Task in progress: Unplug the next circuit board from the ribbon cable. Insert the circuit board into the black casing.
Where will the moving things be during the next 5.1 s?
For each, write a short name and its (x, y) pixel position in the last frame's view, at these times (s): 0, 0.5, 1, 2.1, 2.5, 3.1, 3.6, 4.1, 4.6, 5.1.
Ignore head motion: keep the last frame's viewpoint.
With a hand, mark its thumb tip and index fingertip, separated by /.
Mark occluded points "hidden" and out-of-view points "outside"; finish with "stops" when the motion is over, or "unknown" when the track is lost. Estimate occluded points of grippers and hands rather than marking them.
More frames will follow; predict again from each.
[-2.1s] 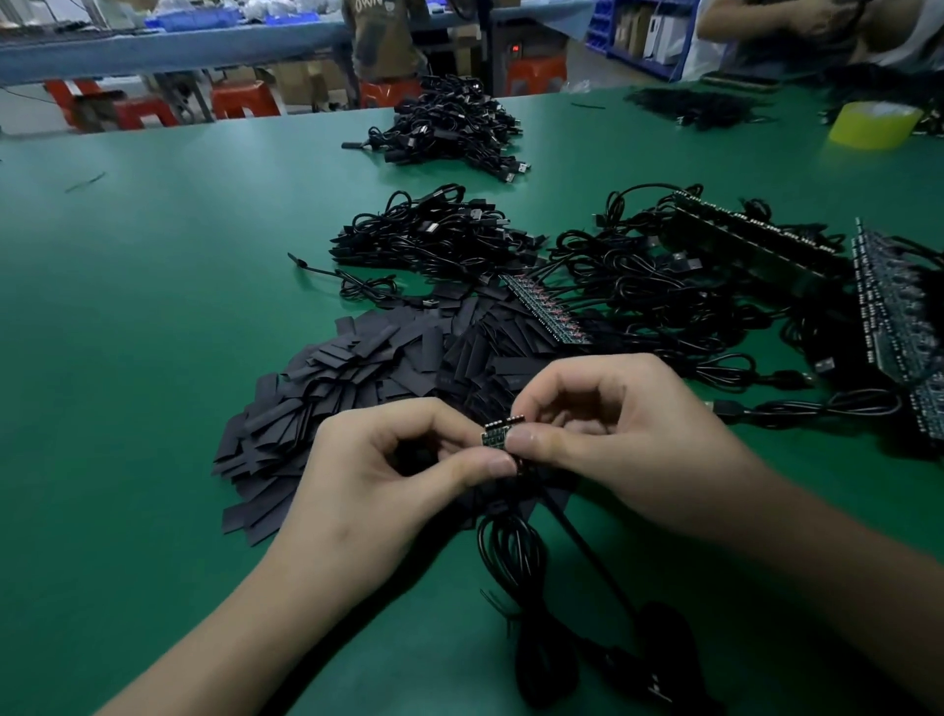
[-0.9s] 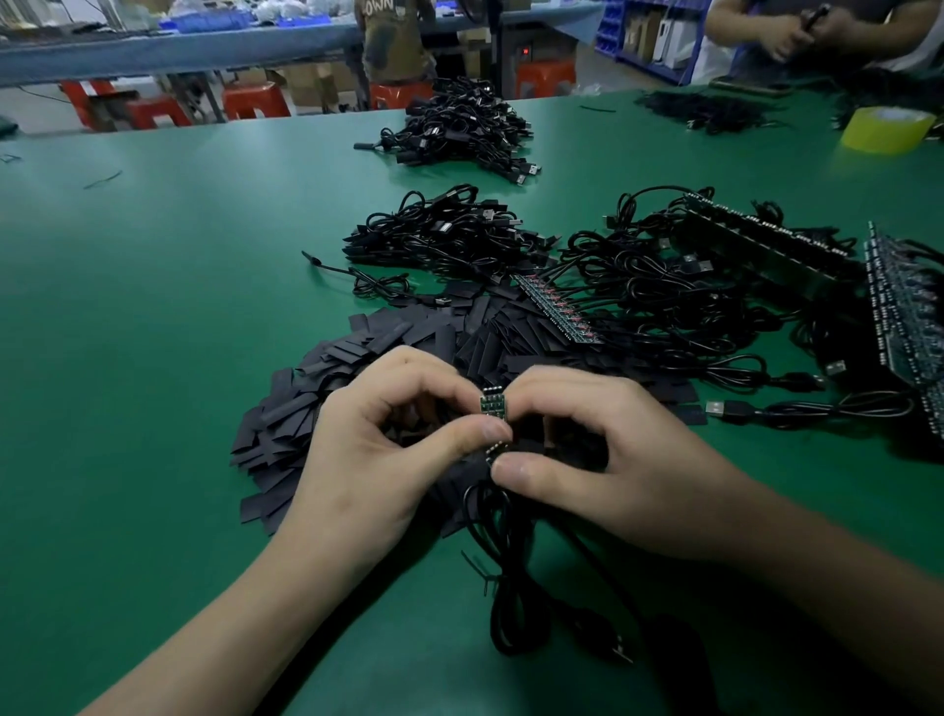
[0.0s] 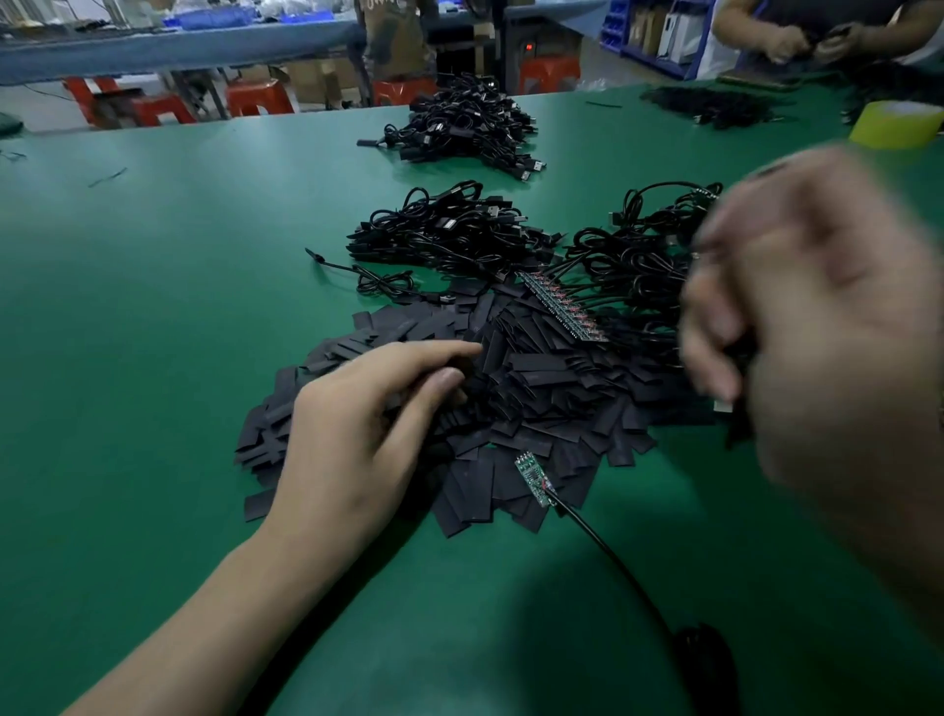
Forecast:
small circuit board with black USB cable: (737, 362) (563, 388) (527, 400) (519, 424) (533, 445) (530, 437) (525, 439) (519, 433) (519, 416) (517, 417)
flat black sleeve casing: (454, 378) (500, 421) (479, 400) (480, 419) (492, 451) (493, 445) (491, 439) (490, 435) (482, 424) (482, 422)
left hand: (452, 370)/(472, 346) (526, 439)/(517, 386) (475, 411)/(475, 374) (488, 430)/(488, 398) (500, 468)/(505, 432) (509, 465)/(509, 437) (504, 455)/(503, 423) (504, 453)/(507, 420) (492, 434)/(496, 402) (492, 432)/(496, 400)
right hand: (722, 213)/(696, 253) (522, 407)/(530, 438) (541, 401)/(532, 416) (533, 427)/(525, 422) (540, 432)/(539, 435) (536, 424)/(535, 427) (535, 429)/(536, 437) (527, 430)/(531, 415) (535, 420)/(537, 418) (533, 420)/(531, 415)

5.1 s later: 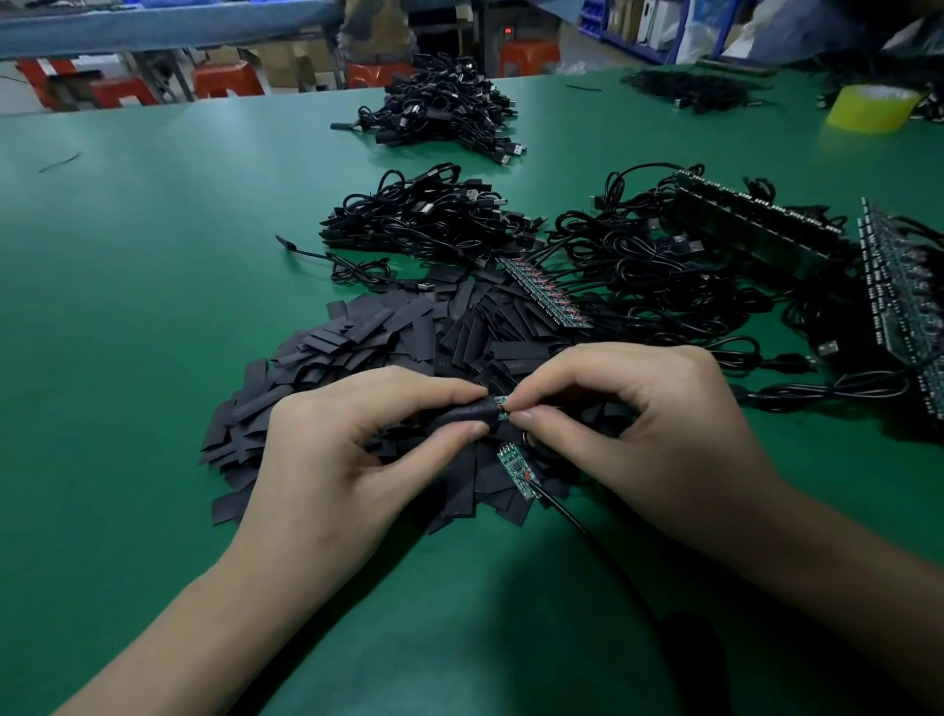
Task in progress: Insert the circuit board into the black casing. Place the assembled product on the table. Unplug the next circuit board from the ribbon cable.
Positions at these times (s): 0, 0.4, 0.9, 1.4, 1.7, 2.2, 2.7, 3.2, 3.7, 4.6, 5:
small circuit board with black USB cable: (501, 407) (499, 401) (505, 405) (518, 431) (521, 446) (492, 419) (493, 299) (354, 244) stops
small circuit board with black USB cable: (519, 471) (519, 471) (519, 471) (519, 471) (519, 471) (519, 471) (519, 471) (490, 486) (493, 438) (541, 393) (543, 367)
flat black sleeve casing: (465, 413) (465, 408) (471, 408) (471, 374) (471, 369) (439, 347) (448, 257) (299, 224) stops
flat black sleeve casing: hidden hidden hidden hidden hidden hidden hidden hidden hidden (504, 428) (474, 417)
left hand: (476, 424)/(479, 390) (473, 420)/(473, 387) (477, 417)/(477, 383) (463, 386)/(428, 345) (480, 404)/(446, 331) (443, 392)/(416, 316) (467, 402)/(446, 328) (526, 509)/(510, 447) (501, 448)/(489, 436) (496, 436)/(501, 417) (497, 433)/(481, 393)
right hand: (518, 410)/(516, 405) (517, 415)/(516, 394) (513, 415)/(509, 407) (514, 403)/(513, 414) (508, 412)/(501, 418) (492, 456)/(494, 444) (508, 305)/(510, 308) (309, 146)/(320, 130) (507, 468)/(523, 464) (521, 430)/(543, 456) (551, 387)/(507, 420)

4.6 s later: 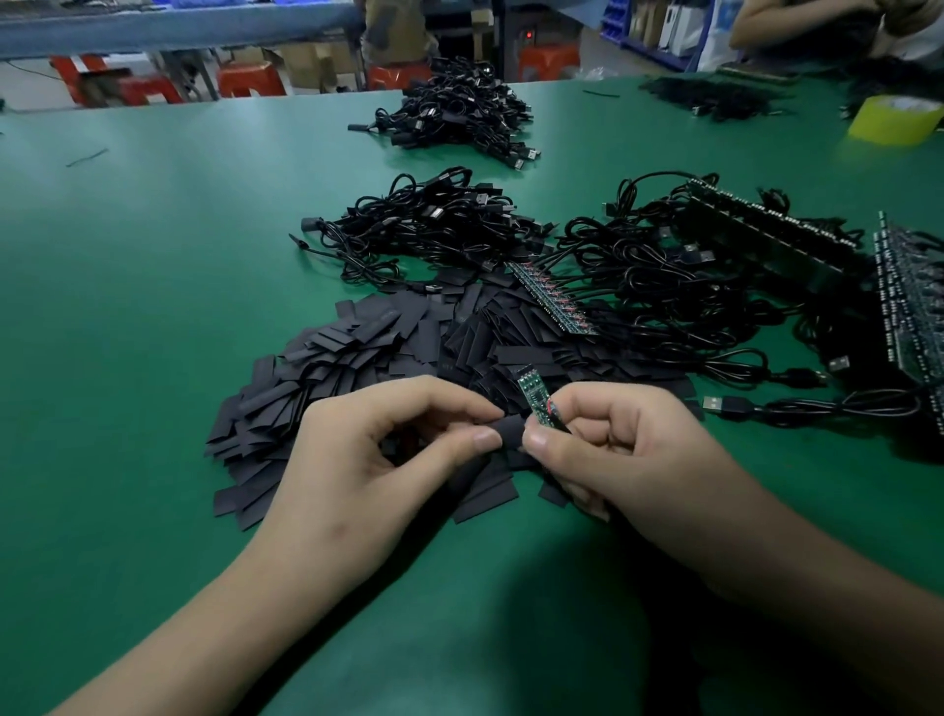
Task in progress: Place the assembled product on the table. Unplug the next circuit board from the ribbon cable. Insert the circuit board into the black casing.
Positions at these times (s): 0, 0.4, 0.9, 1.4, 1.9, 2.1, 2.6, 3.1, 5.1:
small circuit board with black USB cable: (538, 399) (540, 374) (523, 426) (520, 457) (529, 459) (521, 430) (520, 431) (516, 434) (545, 416)
flat black sleeve casing: (501, 433) (472, 420) (475, 420) (478, 446) (488, 456) (467, 431) (469, 429) (468, 432) (504, 398)
left hand: (494, 440)/(499, 421) (495, 437)/(481, 396) (483, 428)/(481, 398) (491, 462)/(488, 427) (507, 474)/(496, 443) (487, 450)/(487, 416) (485, 441)/(486, 408) (492, 450)/(500, 411) (476, 414)/(472, 361)
right hand: (519, 435)/(540, 462) (550, 393)/(506, 425) (535, 426)/(560, 495) (527, 455)/(573, 511) (522, 455)/(523, 474) (537, 444)/(544, 438) (544, 435)/(532, 430) (547, 430)/(531, 423) (549, 418)/(552, 425)

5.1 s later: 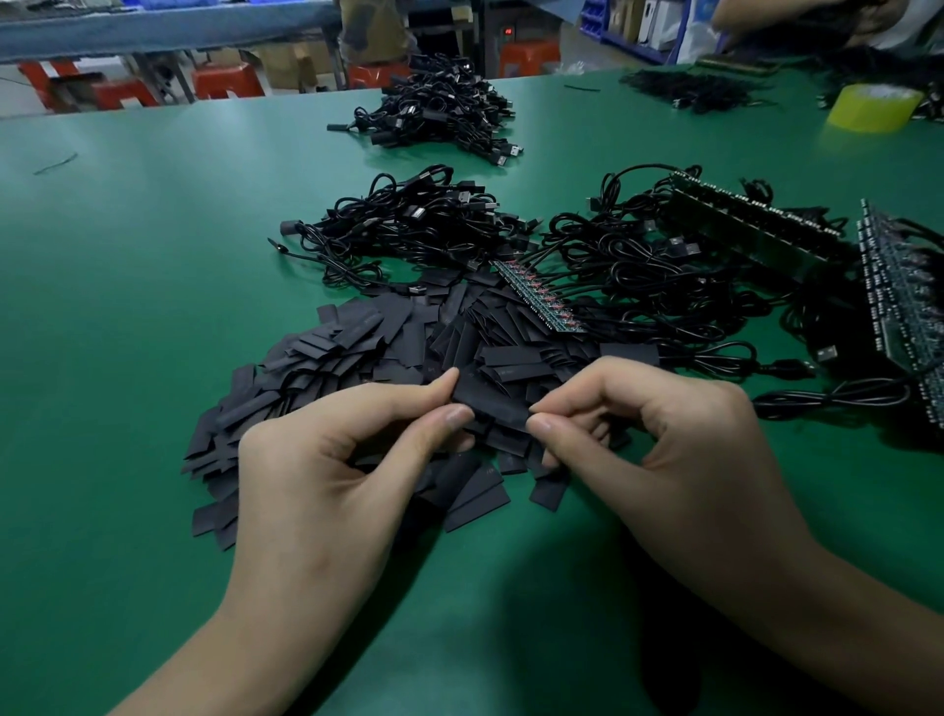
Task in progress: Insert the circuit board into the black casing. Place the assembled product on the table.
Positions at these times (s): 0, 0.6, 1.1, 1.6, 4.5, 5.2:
small circuit board with black USB cable: (531, 421) (539, 419) (494, 149) (298, 173) hidden hidden
flat black sleeve casing: (491, 400) (503, 398) (445, 145) (272, 182) hidden hidden
strip of circuit boards with cables: (537, 297) (537, 297) (537, 297) (537, 297) (532, 408) (552, 410)
small circuit board with black USB cable: hidden hidden hidden hidden (350, 454) (471, 437)
right hand: (538, 419)/(541, 427) (539, 422)/(547, 424) (480, 140)/(494, 161) (291, 172)/(309, 155) (618, 206)/(544, 298) (580, 386)/(591, 382)

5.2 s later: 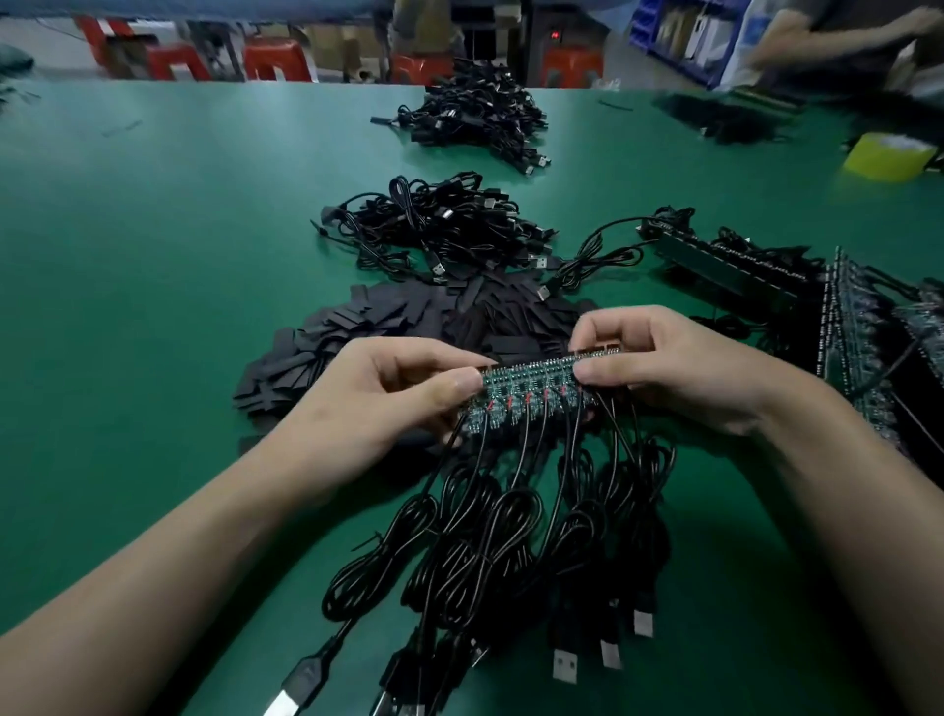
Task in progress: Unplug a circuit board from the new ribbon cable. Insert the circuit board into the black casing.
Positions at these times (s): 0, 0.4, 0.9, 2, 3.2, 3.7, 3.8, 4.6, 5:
strip of circuit boards with cables: (538, 390) (522, 383) (513, 392) (576, 416) stops
small circuit board with black USB cable: (472, 404) (477, 378) (483, 370) (471, 265) (475, 262) (496, 225) (503, 246) (491, 270) (494, 282)
flat black sleeve casing: hidden hidden hidden hidden (453, 291) (453, 281) (449, 269) (457, 276) (456, 286)
left hand: (479, 383)/(500, 379) (500, 345)/(477, 371) (498, 358)/(477, 391) (484, 262)/(475, 290) (462, 311)/(435, 308) (455, 308)/(463, 283) (465, 295)/(462, 267) (482, 296)/(467, 276) (471, 303)/(477, 271)
right hand: (565, 375)/(575, 374) (499, 361)/(501, 365) (494, 378)/(497, 383) (484, 297)/(469, 314) (468, 298)/(481, 308) (519, 214)/(515, 284) (523, 226)/(535, 297) (506, 257)/(517, 314) (506, 267)/(517, 317)

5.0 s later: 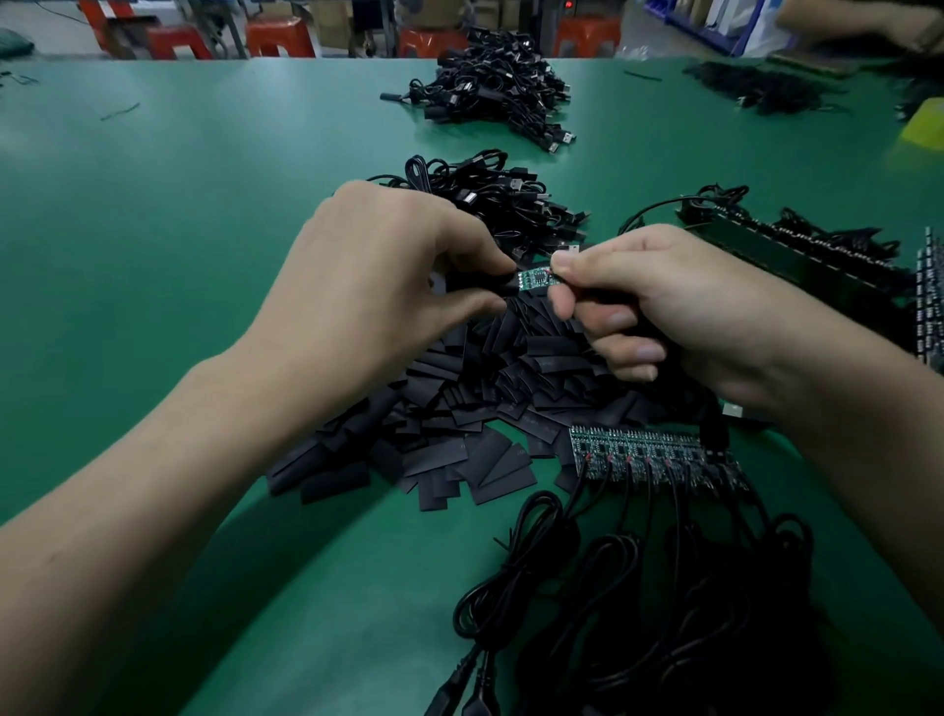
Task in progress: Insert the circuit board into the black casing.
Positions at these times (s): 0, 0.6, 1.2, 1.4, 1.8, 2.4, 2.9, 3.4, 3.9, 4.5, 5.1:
small circuit board with black USB cable: (535, 278) (533, 276) (531, 282) (539, 274) (544, 274) (530, 265) (532, 259) (537, 255) (536, 258) (539, 261) (540, 273)
flat black sleeve casing: (490, 282) (494, 282) (492, 284) (487, 275) (507, 276) (489, 265) (491, 259) (494, 254) (491, 258) (491, 262) (494, 270)
left hand: (507, 302)/(514, 263) (498, 299)/(526, 284) (502, 311)/(526, 274) (514, 294)/(491, 260) (529, 295)/(523, 247) (515, 278)/(521, 247) (515, 274)/(519, 241) (519, 260)/(514, 226) (516, 262)/(507, 225) (518, 269)/(506, 227) (518, 273)/(506, 236)
right hand: (549, 259)/(563, 319) (545, 260)/(564, 329) (542, 267)/(565, 336) (551, 262)/(570, 326) (551, 259)/(569, 326) (547, 269)/(537, 260) (551, 262)/(544, 250) (540, 267)/(543, 248) (545, 272)/(548, 262) (562, 253)/(552, 269) (549, 274)/(541, 285)

